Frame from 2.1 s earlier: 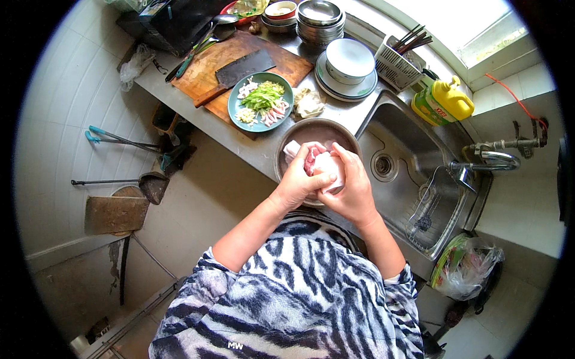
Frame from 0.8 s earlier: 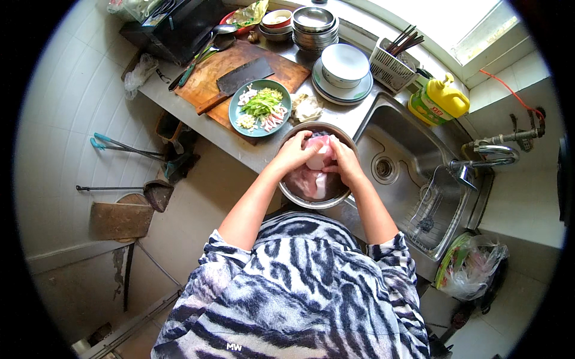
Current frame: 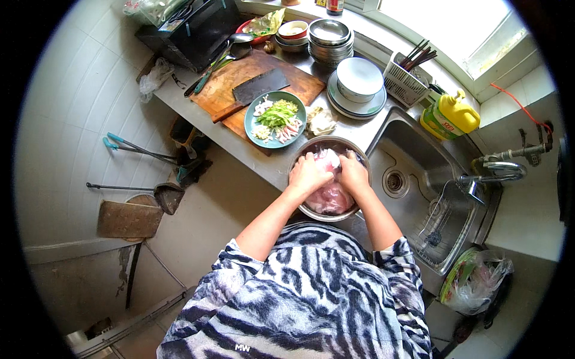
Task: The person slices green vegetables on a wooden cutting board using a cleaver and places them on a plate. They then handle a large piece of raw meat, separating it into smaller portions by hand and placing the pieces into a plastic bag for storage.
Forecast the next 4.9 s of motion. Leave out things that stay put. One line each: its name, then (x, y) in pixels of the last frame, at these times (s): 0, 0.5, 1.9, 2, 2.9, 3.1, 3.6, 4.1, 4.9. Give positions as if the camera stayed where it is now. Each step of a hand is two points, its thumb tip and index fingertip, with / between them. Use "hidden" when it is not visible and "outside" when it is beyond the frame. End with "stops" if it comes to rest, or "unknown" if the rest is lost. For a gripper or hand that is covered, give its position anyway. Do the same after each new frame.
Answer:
large piece of raw pork: (328, 175) (328, 179) (325, 170) (323, 170) (329, 189) (331, 191) (332, 185) (329, 179) (325, 177)
small pink pork chunk: hidden hidden (359, 187) (360, 192) (224, 97) (230, 96) (223, 95) stops
left hand: (330, 176)/(310, 159) (330, 176)/(311, 157) (363, 192)/(359, 187) (362, 194)/(358, 185) (225, 94)/(227, 95) (230, 94)/(230, 96) (213, 135)/(216, 136) (318, 189)/(312, 170) (314, 165)/(308, 162)
right hand: (342, 170)/(340, 158) (340, 174)/(346, 169) (368, 188)/(365, 183) (364, 194)/(361, 188) (349, 193)/(350, 188) (349, 196)/(349, 192) (343, 183)/(351, 162) (340, 169)/(340, 155) (332, 169)/(346, 161)

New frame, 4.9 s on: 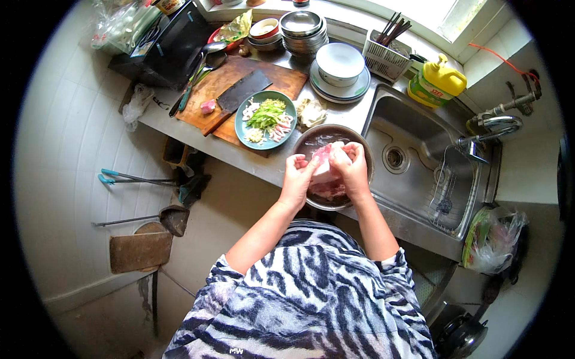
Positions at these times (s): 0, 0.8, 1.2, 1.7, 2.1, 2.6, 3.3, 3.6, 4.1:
left hand: (313, 157)/(306, 155) (330, 168)/(323, 147) (331, 163)/(324, 143) (327, 167)/(329, 149) (316, 162)/(327, 147) (319, 160)/(326, 152) (326, 176)/(319, 137) (333, 160)/(321, 142) (329, 156)/(306, 131)
right hand: (331, 157)/(343, 147) (346, 161)/(345, 146) (323, 176)/(336, 148) (331, 175)/(337, 157) (334, 189)/(339, 157) (331, 189)/(334, 164) (331, 172)/(333, 161) (328, 176)/(340, 144) (335, 186)/(341, 162)

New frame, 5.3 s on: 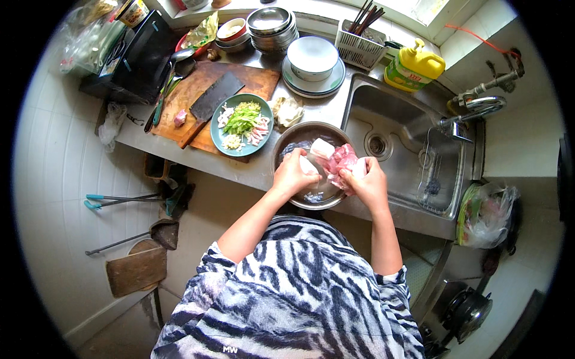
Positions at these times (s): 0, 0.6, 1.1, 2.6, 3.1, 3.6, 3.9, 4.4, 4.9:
large piece of raw pork: (336, 163) (331, 159) (319, 164) (324, 160) (329, 160) (329, 164) (337, 168) (347, 168) (357, 164)
left hand: (317, 177)/(303, 153) (318, 166)/(305, 133) (306, 144)/(295, 139) (304, 139)/(302, 141) (301, 137)/(298, 136) (282, 145)/(288, 136) (282, 145)/(290, 135) (293, 148)/(310, 130) (297, 157)/(304, 139)
right hand: (342, 172)/(359, 164) (333, 171)/(352, 160) (311, 183)/(336, 164) (339, 172)/(343, 161) (353, 168)/(349, 157) (361, 170)/(347, 155) (357, 185)/(361, 166) (377, 171)/(361, 158) (388, 166)/(368, 148)

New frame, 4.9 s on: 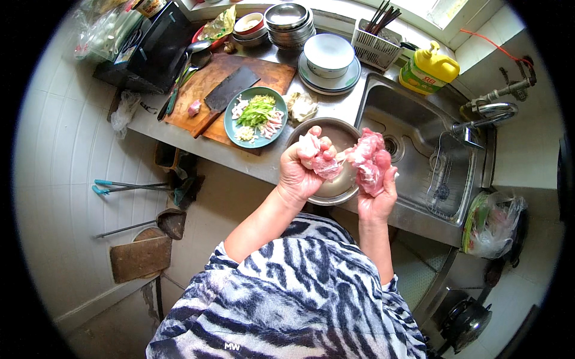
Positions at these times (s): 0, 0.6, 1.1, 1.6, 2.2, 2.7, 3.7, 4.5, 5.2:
large piece of raw pork: (368, 162) (363, 161) (334, 166) (334, 166) (339, 166) (338, 164) (334, 181) (334, 160) (327, 157)
small fatty pork chunk: (309, 146) (305, 138) (268, 136) (206, 117) (204, 90) stops
left hand: (309, 151)/(317, 133) (292, 135)/(307, 122) (273, 128)/(274, 122) (210, 116)/(206, 110) (212, 97)/(202, 87) (257, 97)/(261, 94) (335, 159)/(333, 162) (321, 138)/(325, 139) (322, 164)/(326, 161)
right hand: (399, 165)/(380, 147) (383, 162)/(375, 149) (355, 164)/(358, 159) (353, 165)/(360, 162) (351, 171)/(363, 169) (365, 170)/(364, 162) (349, 177)/(348, 166) (350, 156)/(351, 151) (334, 160)/(348, 139)

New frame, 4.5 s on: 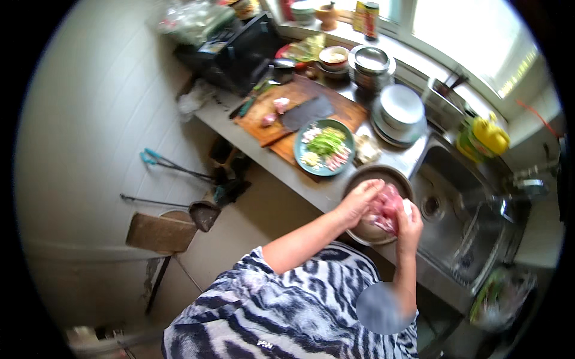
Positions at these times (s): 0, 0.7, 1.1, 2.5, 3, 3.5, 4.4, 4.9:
large clear plastic bag: (190, 101) (190, 101) (190, 101) (190, 101) (190, 101) (190, 101) (188, 112) (165, 99)
left hand: (380, 183)/(382, 184) (374, 206)/(376, 205) (362, 199)/(363, 194) (238, 188)/(245, 187) (187, 214)/(191, 214) (170, 179)/(173, 179) (199, 116)/(201, 118) (161, 111)/(167, 106)
right hand: (399, 206)/(401, 202) (383, 205)/(400, 190) (388, 212)/(399, 193) (302, 206)/(303, 204) (201, 143)/(205, 140) (198, 108)/(207, 102) (207, 89)/(208, 89) (199, 102)/(198, 98)

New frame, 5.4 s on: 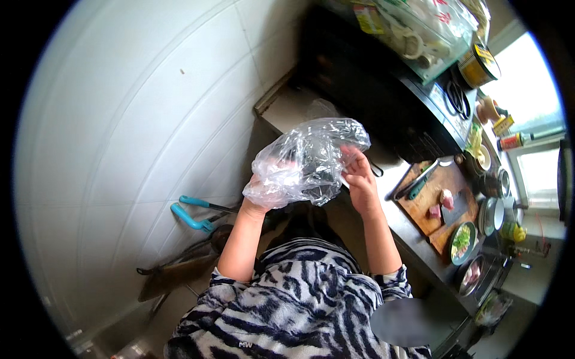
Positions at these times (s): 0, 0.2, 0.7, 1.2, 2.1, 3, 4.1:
large piece of raw pork: (472, 276) (472, 276) (472, 276) (472, 276) (464, 271) (479, 273) (490, 275)
large clear plastic bag: (305, 162) (341, 184) (413, 277) (430, 333) (488, 290) (489, 301) (508, 297)
left hand: (268, 176)/(283, 165) (306, 191)/(319, 173) (375, 262)/(392, 253) (418, 321)/(419, 315) (470, 289)/(468, 283) (471, 308)/(472, 295) (492, 302)/(495, 288)
right hand: (346, 177)/(349, 148) (372, 185)/(370, 166) (441, 256)/(437, 257) (444, 311)/(443, 311) (465, 273)/(472, 263) (474, 279)/(486, 265) (492, 275)/(487, 268)

